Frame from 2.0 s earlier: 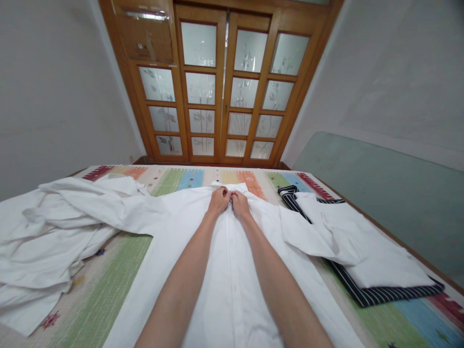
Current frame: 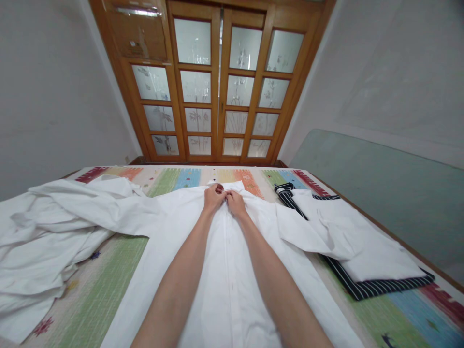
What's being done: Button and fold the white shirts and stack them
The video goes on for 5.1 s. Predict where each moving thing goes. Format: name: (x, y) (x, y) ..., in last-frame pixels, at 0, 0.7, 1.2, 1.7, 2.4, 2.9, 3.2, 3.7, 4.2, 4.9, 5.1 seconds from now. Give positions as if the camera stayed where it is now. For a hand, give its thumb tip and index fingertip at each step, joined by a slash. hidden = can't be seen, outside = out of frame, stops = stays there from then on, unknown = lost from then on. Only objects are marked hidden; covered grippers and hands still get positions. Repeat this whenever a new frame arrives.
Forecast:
left hand: (225, 193)/(224, 191) (222, 194)/(218, 188) (223, 193)/(214, 186) (224, 191)/(213, 187) (225, 193)/(217, 188) (223, 194)/(223, 190) stops

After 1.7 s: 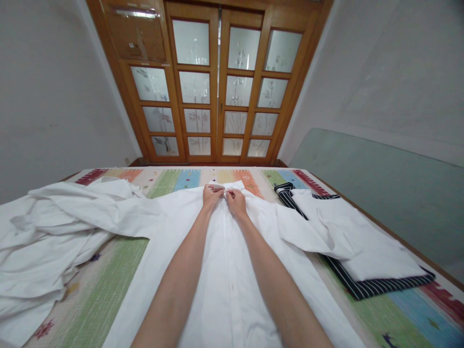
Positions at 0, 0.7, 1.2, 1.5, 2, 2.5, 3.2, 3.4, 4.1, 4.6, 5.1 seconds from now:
left hand: (224, 192)/(213, 187) (225, 193)/(216, 189) (222, 194)/(223, 190) (223, 193)/(224, 190) (224, 194)/(225, 193) (223, 194)/(224, 193) (223, 195)/(224, 193) (223, 195)/(224, 193) (222, 198)/(224, 200) (221, 196)/(222, 199) (215, 192)/(219, 186)

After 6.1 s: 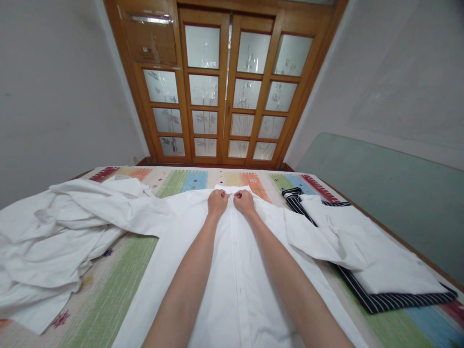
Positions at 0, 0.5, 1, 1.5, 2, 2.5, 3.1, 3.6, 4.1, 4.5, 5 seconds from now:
white button-up shirt: (235, 260) (234, 260) (233, 260) (235, 266) (234, 260) (233, 260) (232, 260) (233, 262) (233, 265) (231, 266) (233, 272)
left hand: (224, 195)/(226, 195) (227, 197)/(225, 195) (226, 197)/(226, 195) (228, 212)/(229, 207) (230, 219)/(228, 210) (230, 219)/(229, 210) (230, 219)/(229, 210) (230, 218)/(228, 210) (229, 218)/(228, 211) (228, 217)/(228, 210) (226, 216)/(227, 210)
right hand: (237, 197)/(235, 197) (237, 198)/(236, 195) (237, 202)/(235, 199) (232, 217)/(236, 206) (248, 198)/(242, 192) unknown

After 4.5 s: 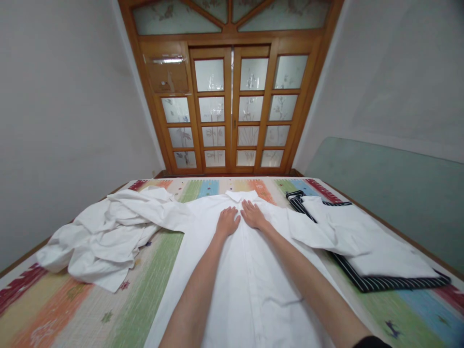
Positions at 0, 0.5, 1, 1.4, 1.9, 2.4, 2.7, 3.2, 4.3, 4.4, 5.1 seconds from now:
right hand: (242, 212)/(242, 204) (246, 219)/(244, 214) (245, 219)/(244, 218) stops

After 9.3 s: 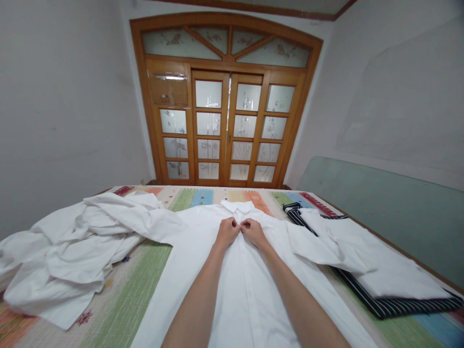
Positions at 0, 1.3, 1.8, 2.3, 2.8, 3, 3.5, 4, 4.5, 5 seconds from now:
white button-up shirt: (242, 273) (243, 267) (242, 268) (241, 267) (239, 264) (240, 264) (241, 270) (245, 278) (243, 280) (244, 292)
left hand: (237, 227)/(237, 230) (236, 227)/(238, 226) (236, 227)/(240, 223) (240, 234)/(239, 225) (238, 235)/(240, 230) (239, 234)/(241, 226) (239, 233)/(240, 230) (239, 233)/(240, 231) (240, 236)/(239, 227) (232, 239)/(236, 230)
right hand: (241, 227)/(240, 228) (242, 226)/(240, 227) (242, 227)/(235, 223) (240, 222)/(235, 218) (236, 214)/(235, 212) (235, 215)/(235, 212) (235, 212)/(236, 217) (239, 222)/(235, 220) (239, 223)/(234, 216) (247, 241)/(240, 236)

